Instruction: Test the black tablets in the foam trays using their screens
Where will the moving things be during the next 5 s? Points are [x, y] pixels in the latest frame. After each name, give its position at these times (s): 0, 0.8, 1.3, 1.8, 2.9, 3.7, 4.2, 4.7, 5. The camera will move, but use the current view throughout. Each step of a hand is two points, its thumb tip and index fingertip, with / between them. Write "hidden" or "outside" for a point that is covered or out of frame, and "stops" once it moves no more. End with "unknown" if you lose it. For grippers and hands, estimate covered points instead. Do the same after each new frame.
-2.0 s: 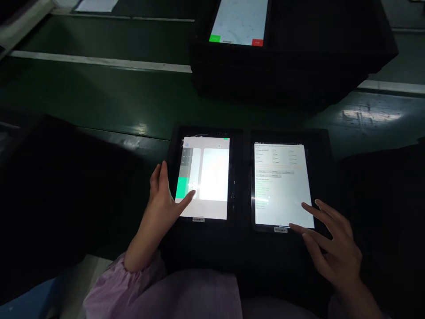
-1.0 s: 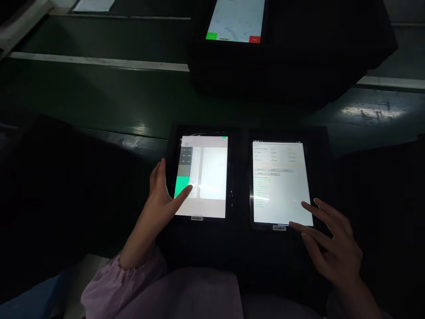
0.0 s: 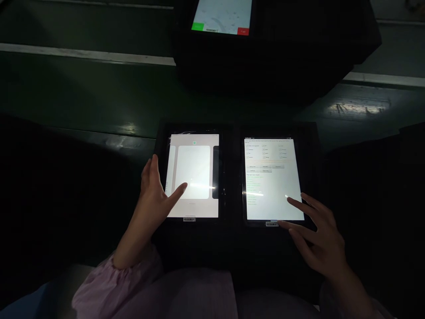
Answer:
left hand: [186, 181]/[155, 153] [185, 180]/[157, 154] [185, 181]/[157, 154] [182, 207]/[155, 163] [168, 203]/[145, 166] [155, 168]/[149, 152] [157, 166]/[152, 156] stops
right hand: [291, 223]/[276, 221] [290, 217]/[278, 210] [286, 221]/[273, 212] [266, 225]/[255, 214] [267, 220]/[258, 213] [295, 175]/[283, 169] [276, 190]/[264, 187] [298, 175]/[285, 171] [292, 175]/[281, 170]

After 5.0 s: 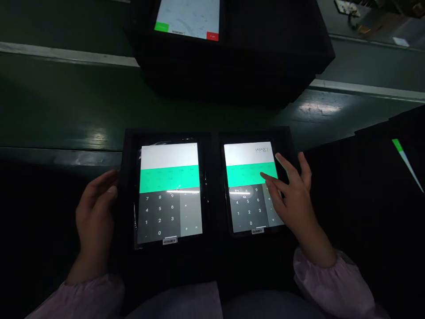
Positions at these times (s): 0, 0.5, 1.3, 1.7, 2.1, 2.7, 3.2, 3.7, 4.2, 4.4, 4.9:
left hand: [121, 187]/[117, 174] [119, 161]/[122, 148] [128, 181]/[117, 149] [141, 191]/[123, 152] [139, 190]/[120, 150] [129, 181]/[119, 150] [133, 160]/[124, 138] [145, 160]/[123, 132] [135, 157]/[125, 134] [134, 159]/[125, 133] [150, 166]/[125, 134]
right hand: [271, 180]/[262, 176] [252, 185]/[239, 176] [176, 184]/[170, 178] [153, 208]/[144, 200] [179, 182]/[175, 177] [183, 180]/[178, 176] [236, 164]/[231, 159] [254, 167]/[241, 163] [230, 180]/[221, 175] [224, 183]/[216, 181] [255, 160]/[249, 157]

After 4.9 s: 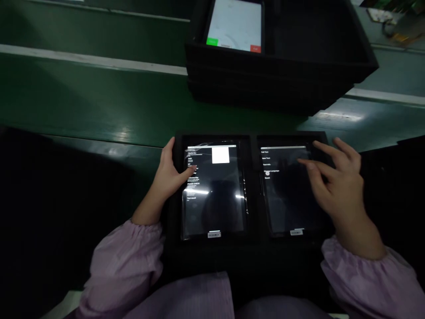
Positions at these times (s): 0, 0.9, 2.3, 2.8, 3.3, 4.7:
black foam tray with two tablets: [15, 164] hidden hidden [86, 241] [271, 200] [257, 195]
left hand: [195, 165]/[175, 135] [189, 152]/[175, 129] unknown
right hand: [305, 165]/[293, 162] [297, 164]/[283, 164] unknown

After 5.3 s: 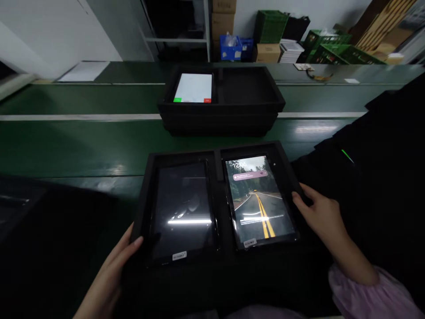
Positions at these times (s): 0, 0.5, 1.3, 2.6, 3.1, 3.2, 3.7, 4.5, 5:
left hand: [141, 231]/[140, 218] [165, 247]/[139, 204] [165, 224]/[141, 195] [170, 247]/[144, 206] [171, 226]/[138, 198] [170, 227]/[138, 197] [159, 244]/[140, 199] [151, 241]/[138, 201] [134, 206]/[128, 192]
right hand: [292, 191]/[288, 185] [276, 223]/[264, 223] [274, 224]/[258, 218] [271, 226]/[258, 226] [267, 228]/[255, 230] [264, 228]/[254, 233] [250, 232]/[240, 231] [261, 226]/[245, 225] [268, 187]/[258, 184]

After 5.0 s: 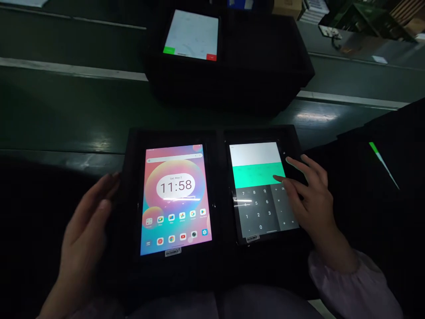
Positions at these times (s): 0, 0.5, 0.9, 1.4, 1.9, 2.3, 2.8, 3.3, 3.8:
right hand: [283, 181]/[272, 176] [281, 180]/[270, 173] [278, 189]/[265, 186] [258, 198]/[245, 192] [282, 179]/[271, 175] [282, 178]/[270, 175] [213, 180]/[209, 179] [187, 177]/[189, 183] [167, 201]/[161, 199]

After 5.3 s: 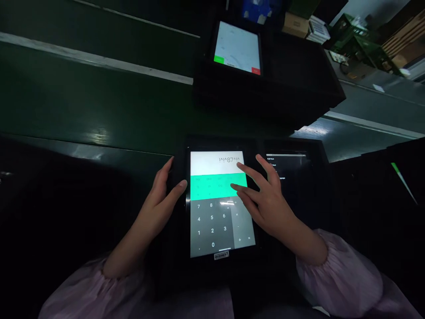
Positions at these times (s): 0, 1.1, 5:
left hand: [183, 177]/[172, 156] [201, 153]/[188, 135] [175, 219]/[155, 194]
right hand: [243, 190]/[232, 187] [308, 176]/[290, 175] unknown

